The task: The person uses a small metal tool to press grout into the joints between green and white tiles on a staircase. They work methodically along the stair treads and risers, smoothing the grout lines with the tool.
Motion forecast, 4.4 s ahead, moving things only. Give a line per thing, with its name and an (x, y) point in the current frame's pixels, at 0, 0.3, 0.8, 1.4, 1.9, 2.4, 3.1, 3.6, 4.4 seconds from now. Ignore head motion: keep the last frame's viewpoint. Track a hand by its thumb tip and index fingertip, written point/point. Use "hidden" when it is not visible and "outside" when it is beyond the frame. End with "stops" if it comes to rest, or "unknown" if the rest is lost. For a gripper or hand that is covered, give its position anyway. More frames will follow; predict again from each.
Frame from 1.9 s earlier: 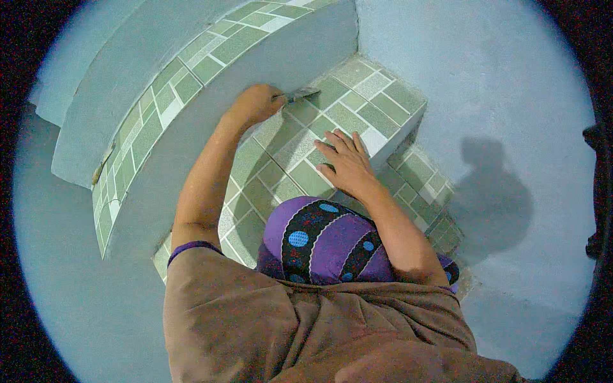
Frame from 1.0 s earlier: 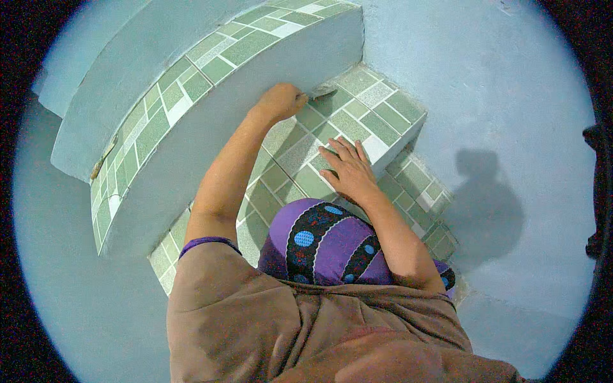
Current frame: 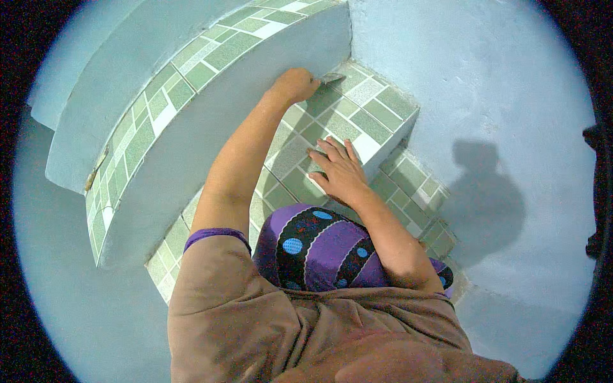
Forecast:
small metal putty knife: (328, 79) (314, 85) (332, 75) (339, 72) (346, 67) (347, 67) (328, 77) (329, 77) (309, 92)
left hand: (316, 83)/(306, 85) (307, 86)/(293, 87) (326, 78)/(314, 81) (332, 75)/(318, 76) (334, 75)/(326, 73) (333, 73)/(327, 71) (321, 80)/(308, 81) (320, 79)/(309, 81) (297, 96)/(290, 98)

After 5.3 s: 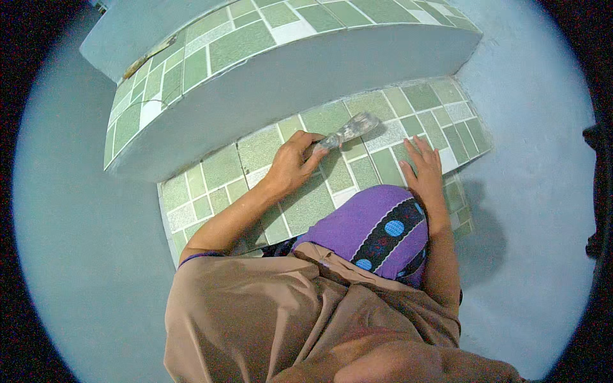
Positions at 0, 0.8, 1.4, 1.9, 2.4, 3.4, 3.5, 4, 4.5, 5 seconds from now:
small metal putty knife: (343, 135) (411, 104) (373, 104) (374, 106) (377, 110) (362, 109) (360, 112) (357, 111) (358, 108) (357, 114)
left hand: (322, 152)/(320, 140) (381, 162)/(384, 128) (381, 173)/(381, 141) unknown
right hand: (401, 164)/(407, 140) (411, 129)/(411, 119) (386, 124)/(384, 107) (388, 125)/(384, 105) (390, 132)/(388, 109) (378, 135)/(374, 111) (377, 136)/(372, 113) (374, 133)/(373, 118) (377, 134)/(370, 111) (375, 139)/(369, 117)

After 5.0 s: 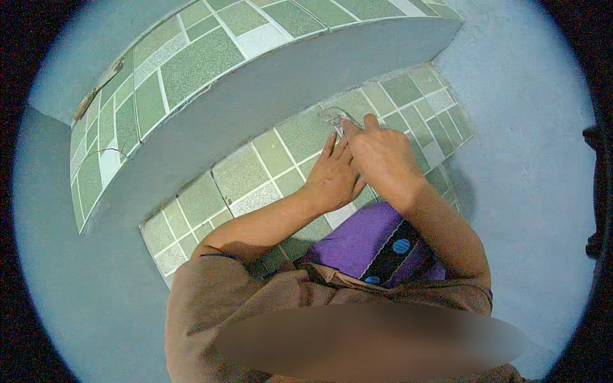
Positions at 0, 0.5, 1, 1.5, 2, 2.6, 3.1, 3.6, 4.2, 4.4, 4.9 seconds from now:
small metal putty knife: (338, 120) (336, 114) (335, 115) (346, 119) (355, 109) (367, 104) (374, 97) (407, 115) (425, 118) (427, 118) (435, 119)
left hand: (366, 179)/(364, 148) (367, 178)/(367, 149) (366, 180)/(364, 149) (365, 179)/(362, 149) (367, 178)/(364, 145) (366, 177)/(365, 143) (365, 177)/(365, 141) (361, 151)/(355, 115) (384, 116)/(372, 84) (389, 116)/(376, 82) (408, 108)/(390, 74)
right hand: (361, 146)/(352, 122) (358, 139)/(350, 114) (357, 138)/(349, 115) (365, 140)/(358, 117) (373, 132)/(367, 109) (384, 124)/(377, 105) (389, 119)/(384, 100) (417, 133)/(416, 118) (431, 137)/(432, 121) (432, 136)/(433, 122) (438, 135)/(441, 122)

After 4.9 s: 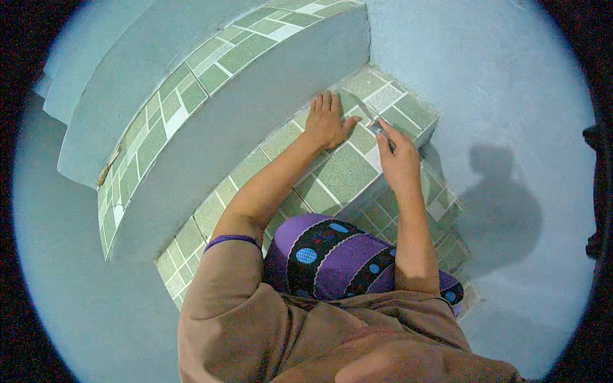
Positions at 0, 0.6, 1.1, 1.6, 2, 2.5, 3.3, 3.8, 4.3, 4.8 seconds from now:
small metal putty knife: (372, 120) (378, 115) (382, 113) (379, 119) (382, 118) (389, 115) (393, 114) stops
left hand: (357, 119)/(333, 93) (376, 104)/(354, 80) (359, 116)/(343, 91) (344, 127)/(323, 101) (362, 113)/(342, 87) (374, 99)/(364, 72) (334, 133)/(318, 108) (354, 119)/(334, 93) (376, 102)/(357, 79) (368, 99)/(367, 83)
right hand: (379, 135)/(382, 120) (387, 133)/(389, 120) (387, 134)/(392, 117) (385, 138)/(390, 123) (388, 137)/(393, 122) (395, 136)/(400, 121) (397, 133)/(403, 118) (396, 134)/(401, 120) (396, 134)/(402, 117) (398, 133)/(406, 117)

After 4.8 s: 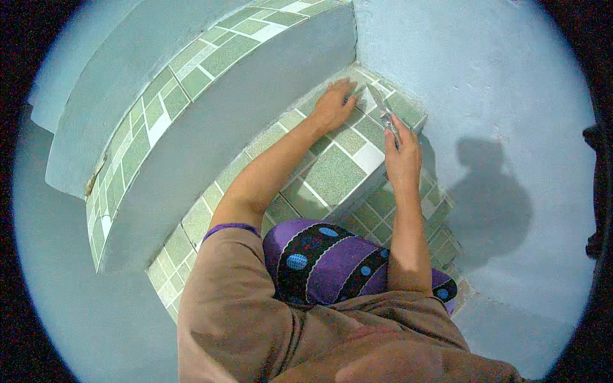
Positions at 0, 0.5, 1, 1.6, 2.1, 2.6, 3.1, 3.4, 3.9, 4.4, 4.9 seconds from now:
small metal putty knife: (382, 112) (359, 107) (330, 106) (324, 88) (334, 81) (337, 79) (335, 80) (338, 79) (345, 75) (310, 98) (296, 106)
left hand: (356, 97)/(354, 81) (359, 117)/(359, 112) (324, 116)/(322, 104) (310, 99)/(311, 90) (319, 91)/(319, 87) (323, 88)/(323, 83) (317, 90)/(317, 88) (322, 90)/(320, 89) (328, 87)/(328, 84) (296, 112)/(299, 102) (283, 117)/(287, 108)
right hand: (387, 132)/(395, 116) (359, 141)/(368, 113) (336, 154)/(349, 125) stops

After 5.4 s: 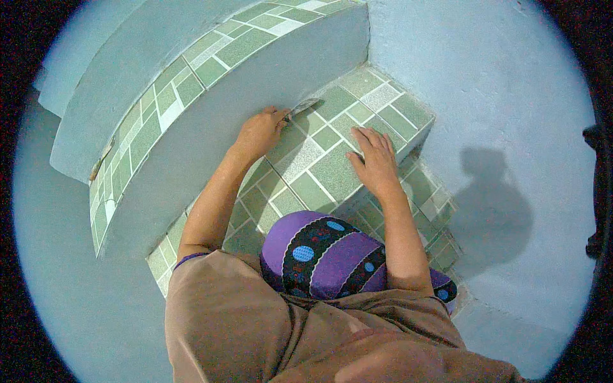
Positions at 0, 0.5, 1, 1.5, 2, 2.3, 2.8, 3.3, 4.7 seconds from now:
small metal putty knife: (298, 109) (296, 110) (298, 107) (304, 102) (309, 99) (300, 105) (307, 101) (313, 96) (285, 119)
left hand: (284, 122)/(288, 111) (280, 122)/(286, 112) (281, 115)/(286, 110) (284, 111)/(291, 106) (285, 109)/(295, 103) (278, 114)/(286, 110) (286, 108)/(293, 104) (292, 104)/(298, 101) (263, 136)/(275, 122)

